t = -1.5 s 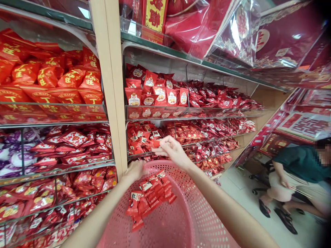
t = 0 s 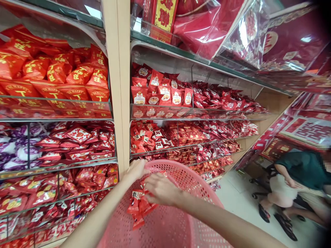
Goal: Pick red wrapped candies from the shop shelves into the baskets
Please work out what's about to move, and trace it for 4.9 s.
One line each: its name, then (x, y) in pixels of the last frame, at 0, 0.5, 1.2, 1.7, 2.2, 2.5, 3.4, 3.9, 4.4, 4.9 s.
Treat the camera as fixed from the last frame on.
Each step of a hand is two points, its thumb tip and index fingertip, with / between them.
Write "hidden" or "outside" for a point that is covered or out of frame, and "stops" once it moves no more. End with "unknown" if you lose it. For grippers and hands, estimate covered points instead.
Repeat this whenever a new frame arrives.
red wrapped candy: hidden hidden hidden (149, 137) (155, 156) (153, 177) hidden hidden hidden hidden
right hand: (146, 197)/(148, 190) (136, 211)/(137, 200) (145, 172)/(147, 170) (149, 146)/(149, 138) (155, 164)/(159, 156) (154, 181)/(156, 171) (140, 223)/(139, 201) (144, 205)/(140, 195) (127, 217)/(131, 210) (141, 200)/(141, 201)

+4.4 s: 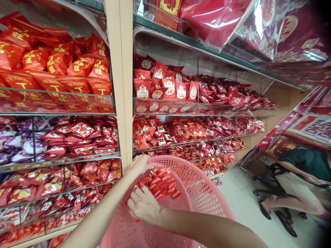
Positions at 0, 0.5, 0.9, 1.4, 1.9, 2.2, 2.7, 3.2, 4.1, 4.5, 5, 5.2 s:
right hand: (130, 210)/(134, 203) (144, 194)/(143, 195) (150, 183)/(149, 184) (147, 192)/(148, 191) (131, 222)/(134, 203) (139, 203)/(139, 200) (143, 205)/(144, 202) (144, 204)/(144, 200) (159, 187)/(159, 184) (148, 193)/(149, 192) (149, 194)/(151, 194) (145, 205)/(146, 202)

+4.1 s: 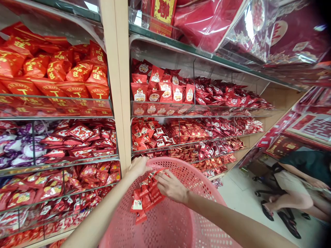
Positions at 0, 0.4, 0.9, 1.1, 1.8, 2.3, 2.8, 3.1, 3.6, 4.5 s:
red wrapped candy: hidden hidden hidden hidden hidden hidden hidden hidden (147, 135) (160, 167)
right hand: (158, 189)/(158, 186) (147, 195)/(148, 195) (148, 196)/(150, 196) (144, 207)/(145, 204) (134, 222)/(138, 230) (145, 193)/(146, 203) (147, 190)/(148, 205) (151, 164)/(154, 171) (148, 143)/(148, 139) (159, 156)/(161, 159)

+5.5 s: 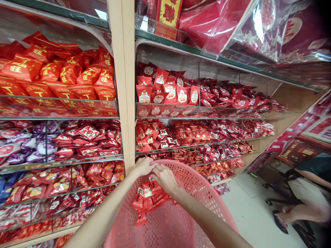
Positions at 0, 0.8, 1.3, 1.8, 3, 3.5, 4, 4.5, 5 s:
red wrapped candy: hidden hidden hidden (146, 141) (181, 197) (181, 194) (181, 190) hidden hidden
right hand: (152, 175)/(151, 172) (156, 192)/(154, 176) (148, 144)/(153, 143) (147, 146)/(150, 138) (192, 194)/(187, 188) unknown

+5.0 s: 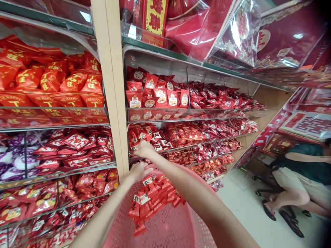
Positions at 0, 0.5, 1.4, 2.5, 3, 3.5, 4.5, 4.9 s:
pink perforated plastic basket: (165, 217) (165, 217) (168, 222) (166, 220) (165, 220) (163, 207) (164, 212) (166, 218)
red wrapped candy: (136, 148) (154, 145) (175, 179) (173, 185) hidden hidden hidden hidden
red wrapped candy: hidden hidden hidden hidden hidden hidden (161, 144) (181, 181)
right hand: (135, 154)/(138, 150) (152, 144)/(152, 142) (181, 182)/(174, 169) (179, 192)/(170, 183) unknown

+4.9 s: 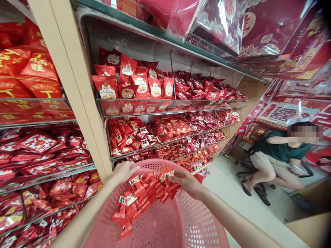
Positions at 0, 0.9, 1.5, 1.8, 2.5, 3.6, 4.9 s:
pink perforated plastic basket: (154, 215) (153, 210) (150, 207) (150, 206) (153, 210) (153, 215) (152, 217)
red wrapped candy: (168, 176) (161, 176) hidden hidden hidden hidden hidden
red wrapped candy: hidden hidden hidden (128, 140) (147, 144) hidden hidden
right hand: (169, 177)/(171, 180) (165, 175)/(162, 174) (139, 140)/(142, 143) (130, 142)/(131, 145) (158, 141)/(159, 144) unknown

